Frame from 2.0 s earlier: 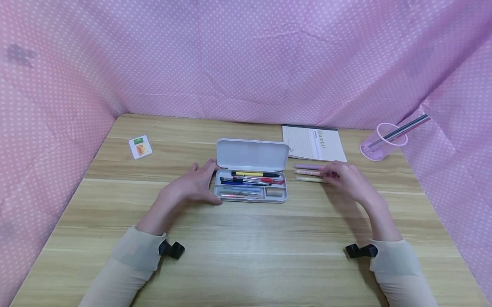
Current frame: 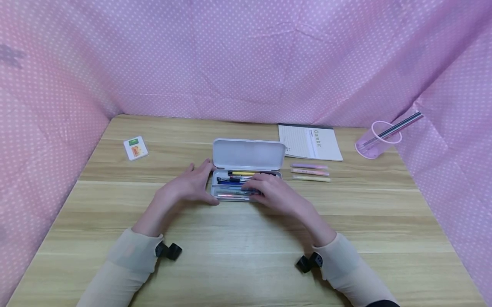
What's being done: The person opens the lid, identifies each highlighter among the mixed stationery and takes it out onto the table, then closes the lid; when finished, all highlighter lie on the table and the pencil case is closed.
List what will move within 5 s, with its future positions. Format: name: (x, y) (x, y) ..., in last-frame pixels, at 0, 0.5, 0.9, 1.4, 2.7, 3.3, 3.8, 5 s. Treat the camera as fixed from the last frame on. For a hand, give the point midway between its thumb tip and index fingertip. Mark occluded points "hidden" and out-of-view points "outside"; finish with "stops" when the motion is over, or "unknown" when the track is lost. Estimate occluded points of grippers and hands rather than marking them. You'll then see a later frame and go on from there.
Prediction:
green highlighter: (238, 192) (238, 191) (238, 192) (238, 191) (279, 181) (304, 179) (310, 183) (311, 184)
right hand: (244, 195) (244, 195) (244, 195) (245, 196) (286, 183) (317, 183) (322, 184) (323, 186)

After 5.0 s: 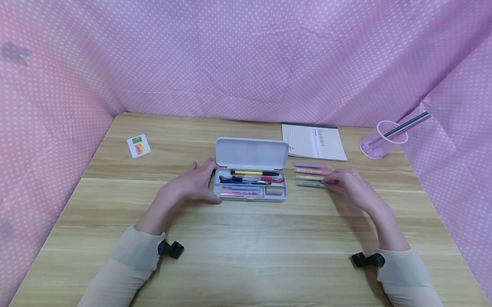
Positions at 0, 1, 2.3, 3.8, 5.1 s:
right hand: (326, 186) (326, 187) (325, 185) (247, 196) (248, 197)

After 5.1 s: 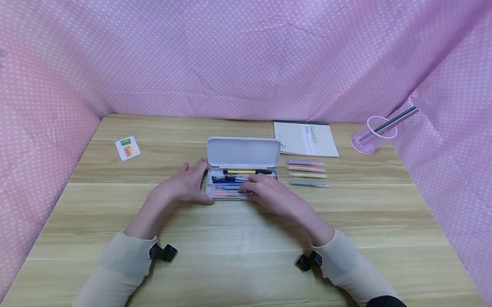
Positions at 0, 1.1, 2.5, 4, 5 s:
peach orange highlighter: (232, 195) (233, 194) (305, 187) (308, 190) (307, 190)
right hand: (241, 196) (248, 195) (318, 188) (321, 192) (320, 193)

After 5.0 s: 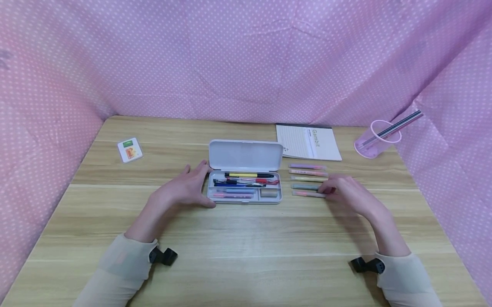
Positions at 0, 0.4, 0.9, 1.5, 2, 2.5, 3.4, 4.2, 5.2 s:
pink-purple highlighter: (234, 195) (234, 195) (234, 195) (234, 195) (234, 195) (234, 195) (233, 198) (239, 192) (310, 195)
right hand: (322, 197) (322, 198) (308, 187) (247, 190) (234, 198) (234, 200) (236, 201) (245, 194) (320, 198)

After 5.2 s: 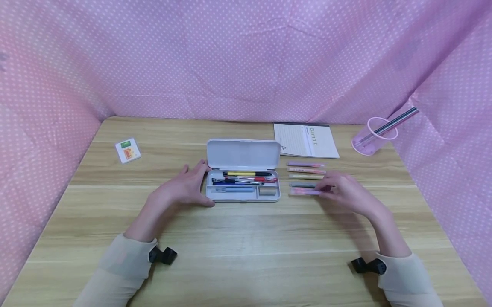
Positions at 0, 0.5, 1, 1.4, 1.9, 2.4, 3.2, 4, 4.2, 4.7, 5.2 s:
right hand: (318, 195) (320, 199) (319, 199) (318, 199) (317, 198) (318, 195) (280, 178) (236, 195) (236, 195) (239, 198) (239, 199)

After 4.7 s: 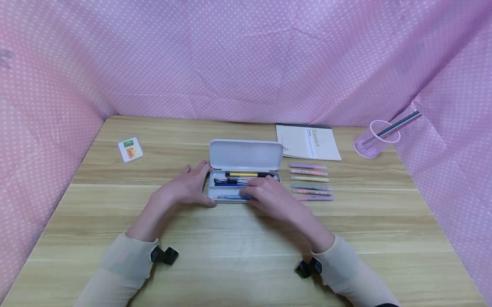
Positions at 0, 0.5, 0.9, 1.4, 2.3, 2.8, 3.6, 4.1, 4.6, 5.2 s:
blue highlighter: (236, 197) (235, 198) (237, 198) (236, 199) (250, 189) (296, 185) (312, 201) stops
right hand: (241, 199) (241, 200) (241, 201) (241, 200) (259, 192) (306, 189) (323, 202) stops

